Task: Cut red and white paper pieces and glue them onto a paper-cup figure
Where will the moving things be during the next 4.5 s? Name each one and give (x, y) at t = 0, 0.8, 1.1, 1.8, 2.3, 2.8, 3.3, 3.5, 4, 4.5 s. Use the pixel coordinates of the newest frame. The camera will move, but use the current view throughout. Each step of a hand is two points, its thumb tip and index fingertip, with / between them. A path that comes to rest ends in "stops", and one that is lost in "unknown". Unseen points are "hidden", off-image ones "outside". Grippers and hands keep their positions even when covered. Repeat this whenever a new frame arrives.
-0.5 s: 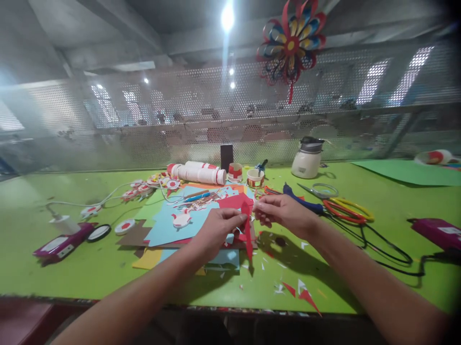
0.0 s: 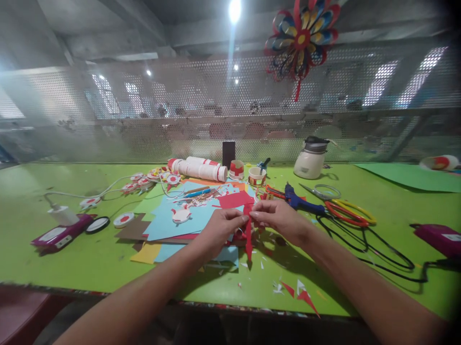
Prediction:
red paper strip: (249, 230) (246, 233) (246, 233) (244, 231) (252, 213) (246, 225) (242, 226) (240, 224) (238, 233) (240, 230)
left hand: (254, 218)/(248, 226) (251, 218)/(245, 226) (251, 220)/(246, 226) (243, 214)/(242, 221) (227, 201)/(228, 205) (241, 212)/(242, 216) (242, 215)/(240, 220) (240, 213)/(237, 218) (240, 214)/(236, 219) (241, 217)/(238, 222)
right hand: (251, 215)/(252, 218) (247, 218)/(250, 222) (246, 216)/(250, 220) (241, 222)/(245, 229) (250, 212)/(253, 215) (243, 218)/(250, 225) (240, 223)/(246, 230) stops

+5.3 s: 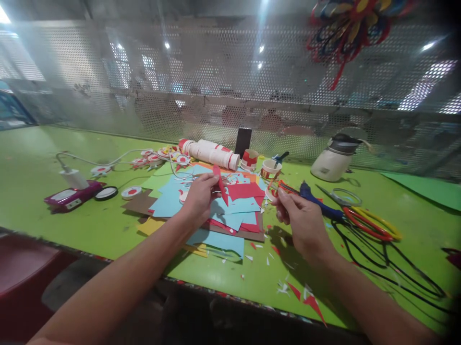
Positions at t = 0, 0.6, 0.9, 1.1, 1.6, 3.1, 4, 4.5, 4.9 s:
red paper strip: (220, 184) (221, 184) (221, 184) (222, 184) (229, 190) (252, 222) (283, 190) (298, 181) (272, 194)
left hand: (225, 177)/(221, 182) (223, 176)/(219, 180) (222, 176)/(220, 180) (223, 176)/(221, 180) (232, 183)/(229, 187) (256, 206)/(250, 212) (209, 173)/(210, 169) (132, 162)/(133, 160) (286, 198)/(288, 204)
right hand: (279, 190)/(274, 205) (272, 195)/(270, 208) (270, 197)/(268, 211) (269, 198)/(268, 212) (263, 202)/(263, 216) (254, 210)/(257, 220) (279, 193)/(281, 194) (292, 186)/(292, 188) (271, 199)/(270, 205)

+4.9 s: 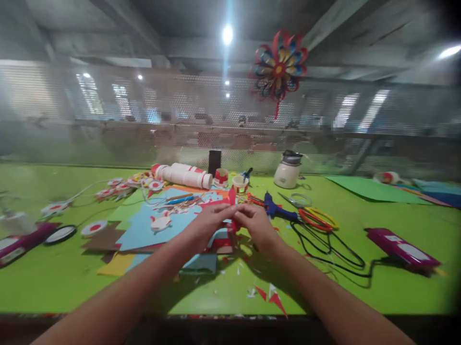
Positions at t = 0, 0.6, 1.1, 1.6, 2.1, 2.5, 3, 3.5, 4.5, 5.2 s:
red paper strip: (233, 207) (207, 203) (205, 204) (212, 204) (205, 204) (207, 204) (201, 200) (198, 197) (206, 201) (204, 200)
cut paper cup with white rim: (246, 204) (246, 204) (240, 202) (234, 205) (230, 206) (231, 207) (226, 201) (219, 199) (226, 204) (226, 204)
left hand: (241, 209)/(246, 213) (215, 202)/(212, 205) (216, 206)/(215, 208) (219, 205)/(224, 210) (220, 206)/(221, 210) (222, 205)/(223, 210) (217, 201)/(215, 205) (213, 200)/(212, 201) (220, 203)/(217, 203) (218, 202)/(216, 203)
right hand: (232, 212)/(234, 217) (258, 191)/(256, 195) (238, 204)/(242, 206) (236, 196)/(234, 201) (230, 202)/(230, 206) (234, 202)/(230, 206) (301, 179)/(299, 183) (301, 197)/(303, 200) unknown

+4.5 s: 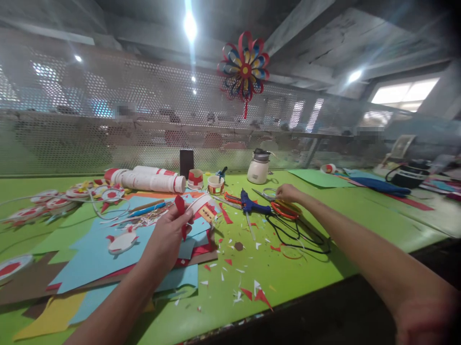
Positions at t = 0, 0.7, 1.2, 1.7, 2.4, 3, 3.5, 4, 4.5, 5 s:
red paper strip: (181, 209) (179, 208) (177, 208) (156, 212) (157, 215) (160, 218) (160, 219) (164, 220) (152, 202) (164, 207)
cut paper cup with white rim: (204, 208) (201, 208) (201, 208) (181, 189) (172, 188) (174, 190) (177, 191) (179, 199) (166, 194) (173, 207)
red and yellow scissors: hidden (281, 206) (283, 199) (267, 209) (213, 240) (216, 238) (213, 237) (215, 240) (225, 245) (215, 258)
left hand: (197, 209)/(194, 209) (196, 208)/(193, 209) (193, 206)/(191, 207) (178, 200)/(180, 196) (178, 203)/(178, 204) (183, 204)/(184, 204) (184, 204)/(185, 204) (186, 206)/(185, 208) (170, 199)/(170, 198) (177, 209)/(175, 209)

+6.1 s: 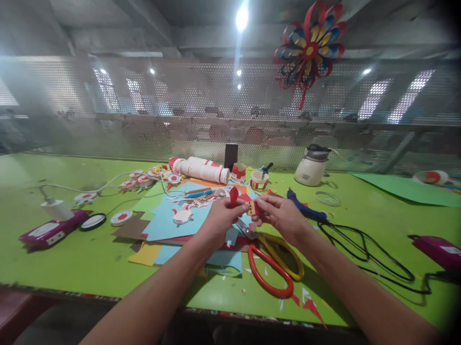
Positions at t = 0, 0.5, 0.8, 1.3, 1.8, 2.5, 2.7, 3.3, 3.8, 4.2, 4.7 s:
red paper strip: (234, 199) (235, 202) (240, 210) (239, 215) (249, 221) (248, 220) (249, 220) (253, 216) (258, 221) stops
small yellow printed paper piece: (254, 207) (253, 211) (252, 208) (250, 210) (251, 215) (253, 214) (253, 214) (258, 217) (262, 220) stops
left hand: (253, 206)/(249, 210) (254, 208)/(251, 208) (245, 200)/(249, 206) (244, 203)/(247, 206) (251, 205)/(258, 206) (256, 206)/(257, 207) (255, 206)/(253, 205) (259, 211)/(253, 214) (261, 214)/(255, 217) (261, 215)/(256, 219) (265, 219)/(257, 223)
right hand: (256, 202)/(254, 206) (258, 211)/(257, 216) (259, 210)/(258, 216) (257, 211)/(257, 218) (254, 215)/(252, 220) (253, 219)/(252, 222) (253, 219)/(253, 224) (257, 216)/(259, 220) (262, 205)/(262, 212) (261, 207)/(262, 215) (259, 208)/(263, 219)

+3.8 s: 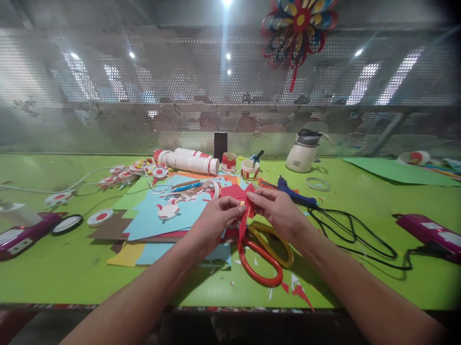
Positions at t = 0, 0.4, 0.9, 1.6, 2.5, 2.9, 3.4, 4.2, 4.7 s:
red paper strip: (246, 212) (247, 212) (246, 215) (234, 201) (225, 193) (224, 191) (225, 190) (228, 192) (228, 194)
small yellow printed paper piece: (250, 211) (251, 212) (249, 214) (238, 198) (228, 189) (227, 187) (229, 188) (232, 191) (232, 191)
blue hot glue gun: (291, 195) (291, 195) (291, 195) (289, 195) (298, 180) (296, 168) (285, 192) stops
left hand: (248, 205)/(242, 208) (248, 206)/(243, 210) (252, 210)/(245, 214) (240, 198)/(235, 200) (228, 188)/(224, 191) (227, 187)/(226, 188) (229, 187)/(228, 189) (232, 189)/(230, 191) (232, 189)/(229, 192)
right hand: (249, 195)/(249, 202) (248, 197)/(250, 205) (245, 198)/(251, 210) (279, 185)/(274, 182) (299, 188)/(297, 183) (301, 177)/(286, 176) (290, 203)/(275, 207) (293, 203)/(278, 209) (294, 205)/(285, 215)

